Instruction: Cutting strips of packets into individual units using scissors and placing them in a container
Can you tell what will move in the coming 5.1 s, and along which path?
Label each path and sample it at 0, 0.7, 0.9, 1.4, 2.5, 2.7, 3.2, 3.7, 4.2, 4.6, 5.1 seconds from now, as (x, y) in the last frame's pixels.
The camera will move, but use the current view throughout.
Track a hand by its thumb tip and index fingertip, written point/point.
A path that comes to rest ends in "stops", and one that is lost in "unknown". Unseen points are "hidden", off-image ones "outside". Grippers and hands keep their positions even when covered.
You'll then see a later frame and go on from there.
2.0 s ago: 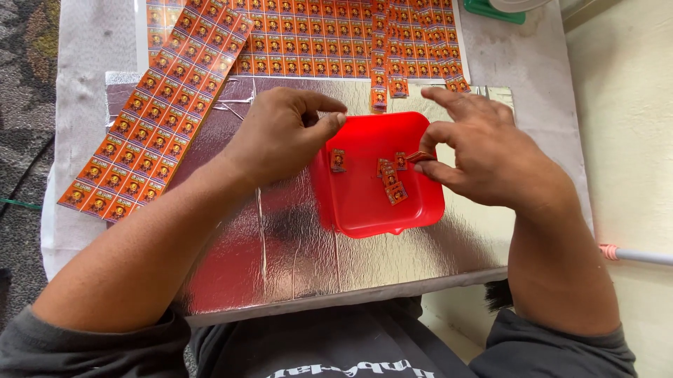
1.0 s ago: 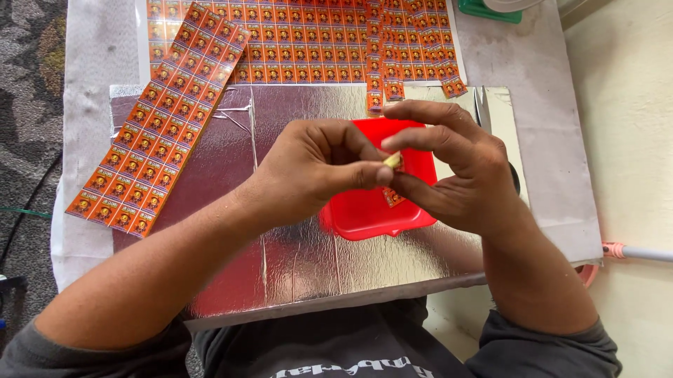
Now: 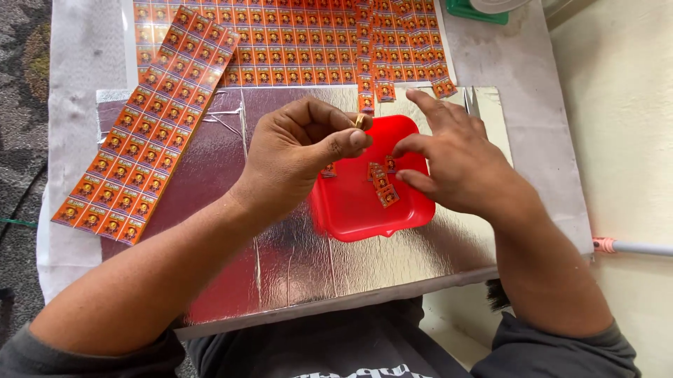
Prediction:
small stack of orange packets: (361, 122) (362, 124) (362, 124) (362, 126) (364, 127) (364, 127) (375, 157) (382, 160) (378, 164) (371, 156) (368, 161)
left hand: (361, 137)/(348, 130) (362, 141)/(351, 133) (363, 141)/(351, 133) (363, 143)/(353, 133) (366, 144)/(353, 137) (367, 144)/(353, 138) (370, 168)/(364, 159) (371, 167)/(368, 165) (374, 171)/(368, 158) (374, 173)/(381, 140) (376, 179)/(380, 148)
right hand: (399, 174)/(397, 155) (396, 176)/(395, 163) (398, 202)/(373, 149) (391, 192)/(373, 158) (397, 198)/(398, 194) (405, 185)/(403, 181) (388, 174)/(386, 166) (395, 171)/(384, 158) (390, 164)/(397, 156) (384, 154)/(387, 138) (388, 177)/(377, 156)

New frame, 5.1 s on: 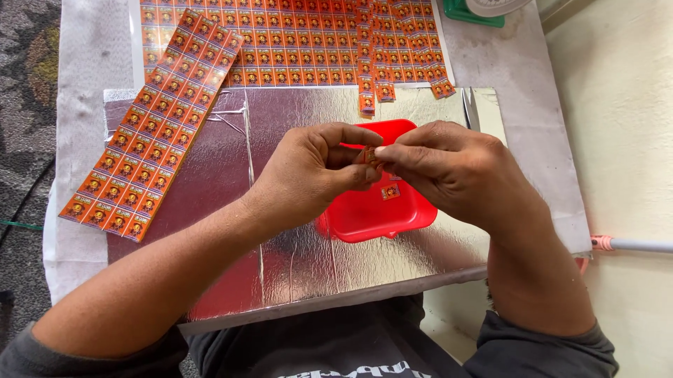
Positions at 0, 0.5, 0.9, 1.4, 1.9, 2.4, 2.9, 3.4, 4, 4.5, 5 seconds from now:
small stack of orange packets: (370, 158) (377, 160) (380, 135) (366, 136) (370, 145) (374, 157) (367, 145) (362, 146) (373, 160) (376, 158) (376, 167)
left hand: (377, 175)/(382, 145) (378, 172)/(387, 148) (372, 153)/(374, 120) (367, 151)/(365, 128) (373, 156)/(362, 109) (377, 166)/(368, 105) (369, 153)/(355, 105) (368, 152)/(358, 107) (370, 157)/(381, 127) (376, 167)/(383, 129) (372, 163)/(377, 121)
right hand: (390, 172)/(379, 152) (400, 165)/(395, 157) (397, 149)/(406, 126) (380, 153)/(384, 129) (368, 178)/(398, 110) (437, 95)/(438, 91) (354, 186)/(375, 113) (355, 160)/(366, 122) (358, 180)/(373, 140) (360, 175)/(375, 142) (367, 170)/(370, 145)

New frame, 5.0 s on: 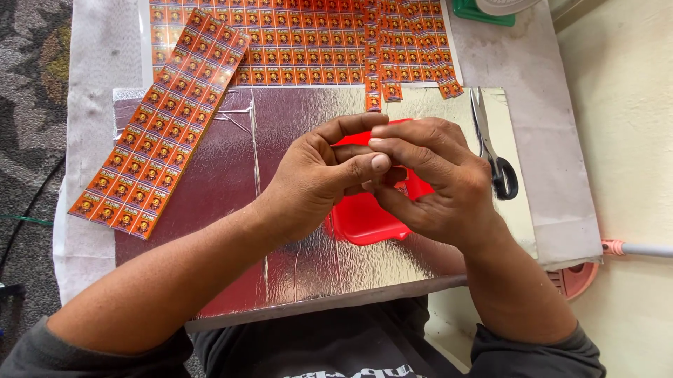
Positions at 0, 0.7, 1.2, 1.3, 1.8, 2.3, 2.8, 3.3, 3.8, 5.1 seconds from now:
small stack of orange packets: (383, 168) (394, 143) (366, 163) (367, 163) (365, 163) (358, 165) stops
left hand: (379, 164)/(384, 121) (367, 142)/(365, 131) (341, 183)/(336, 179) (341, 184)/(336, 179) (340, 184)/(337, 174) (342, 180)/(338, 173) (345, 178)/(340, 172) (344, 177)/(339, 172) (348, 163)/(351, 135) (338, 161)/(358, 128)
right hand: (373, 171)/(377, 145) (386, 155)/(393, 133) (366, 178)/(370, 161) (369, 177)/(372, 161) (368, 178)/(371, 158) (360, 180)/(361, 157) (358, 180)/(364, 159) (367, 179)/(361, 163) (410, 183)/(405, 155) (407, 192)/(412, 180)

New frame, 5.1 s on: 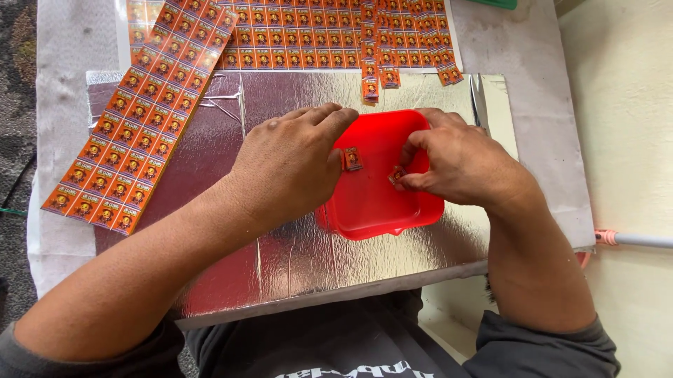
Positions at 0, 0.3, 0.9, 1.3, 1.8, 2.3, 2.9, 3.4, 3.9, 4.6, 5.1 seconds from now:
small cut orange packet: (397, 182) (397, 181) (395, 156) (371, 144) (371, 147) (372, 149) (379, 158) (383, 163) (374, 154) hidden hidden
small cut orange packet: (401, 170) (401, 170) (401, 170) (401, 170) (401, 176) (407, 170) (382, 160) (385, 163) (375, 154) hidden hidden
left hand: (333, 151)/(354, 116) (335, 151)/(353, 116) (384, 164)/(393, 147) (363, 138)/(375, 138) (363, 144)/(375, 143) (366, 144)/(378, 140) (369, 156)/(386, 149) (375, 165)/(389, 131) (363, 155)/(380, 106) (377, 164)/(378, 132) (383, 168)/(381, 131)
right hand: (403, 183)/(409, 171) (408, 184)/(407, 173) (405, 163)/(419, 161) (406, 181)/(413, 155) (401, 185)/(404, 172) (405, 179)/(408, 170) (384, 166)/(389, 146) (379, 169)/(393, 149) (370, 173)/(381, 132) (371, 184)/(382, 140) (375, 181)/(379, 141)

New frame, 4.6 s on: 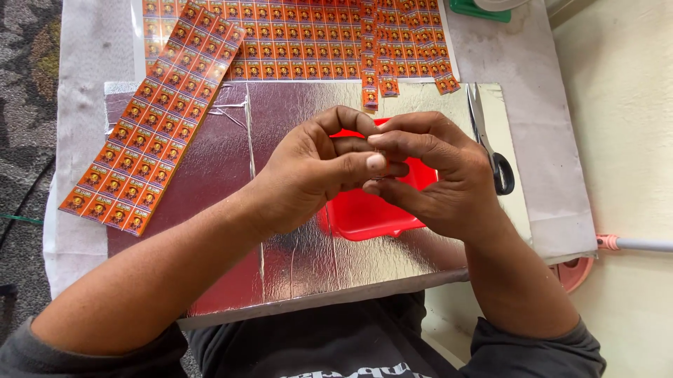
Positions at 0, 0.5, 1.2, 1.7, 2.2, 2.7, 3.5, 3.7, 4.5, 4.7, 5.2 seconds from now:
red plastic container: (376, 189) (376, 189) (376, 189) (376, 189) (376, 189) (376, 189) outside outside outside stops
small cut orange packet: hidden hidden (362, 158) (338, 164) (336, 164) (336, 164) hidden hidden hidden hidden hidden
small cut orange packet: hidden hidden (362, 158) (338, 164) (336, 164) (336, 164) hidden hidden hidden hidden hidden
left hand: (373, 163)/(375, 134) (379, 168)/(378, 134) (343, 109)/(338, 106) (330, 127)/(337, 123) (327, 124)/(336, 122) (323, 95)/(317, 110) (326, 123)/(315, 121) (324, 126)/(316, 121) (324, 125)/(318, 121) (323, 124)/(317, 122) (335, 130)/(328, 124)
right hand: (369, 184)/(378, 141) (373, 182)/(376, 143) (371, 158)/(362, 152) (345, 158)/(331, 144) (341, 176)/(342, 155) (405, 161)/(421, 93) outside outside outside (335, 45)/(347, 22) (479, 172)/(488, 154)

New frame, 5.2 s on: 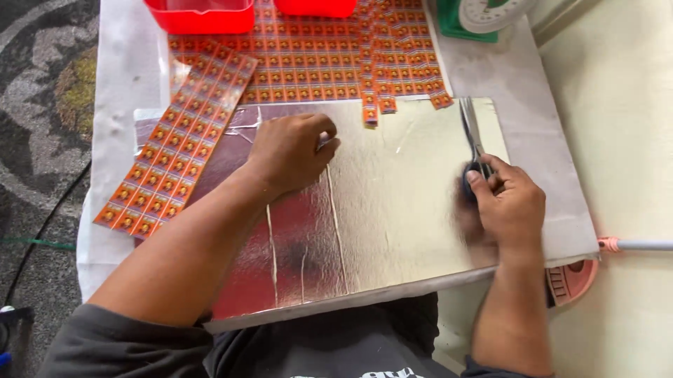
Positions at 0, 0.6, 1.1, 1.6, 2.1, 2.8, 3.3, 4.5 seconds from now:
black-handled scissors: (477, 153) (475, 151) (475, 152) (493, 158) (479, 164) (408, 192) (393, 238) (370, 259)
long four-column strip of orange packets: (181, 142) (181, 142) (181, 142) (184, 146) (308, 136) (308, 168) (259, 149) (262, 149)
left hand: (335, 142)/(329, 137) (314, 128)/(313, 116) (182, 228)/(126, 171) (139, 212)/(139, 174) (328, 242)/(314, 204) (347, 244)/(338, 209) (319, 214)/(298, 180) (324, 211)/(302, 174)
right hand: (475, 175)/(482, 157) (475, 172)/(492, 151) (477, 177)/(492, 154) (496, 180)/(496, 158) (449, 211)/(450, 175) (374, 243)/(383, 208) (403, 290)/(376, 248) (369, 290)/(349, 247)

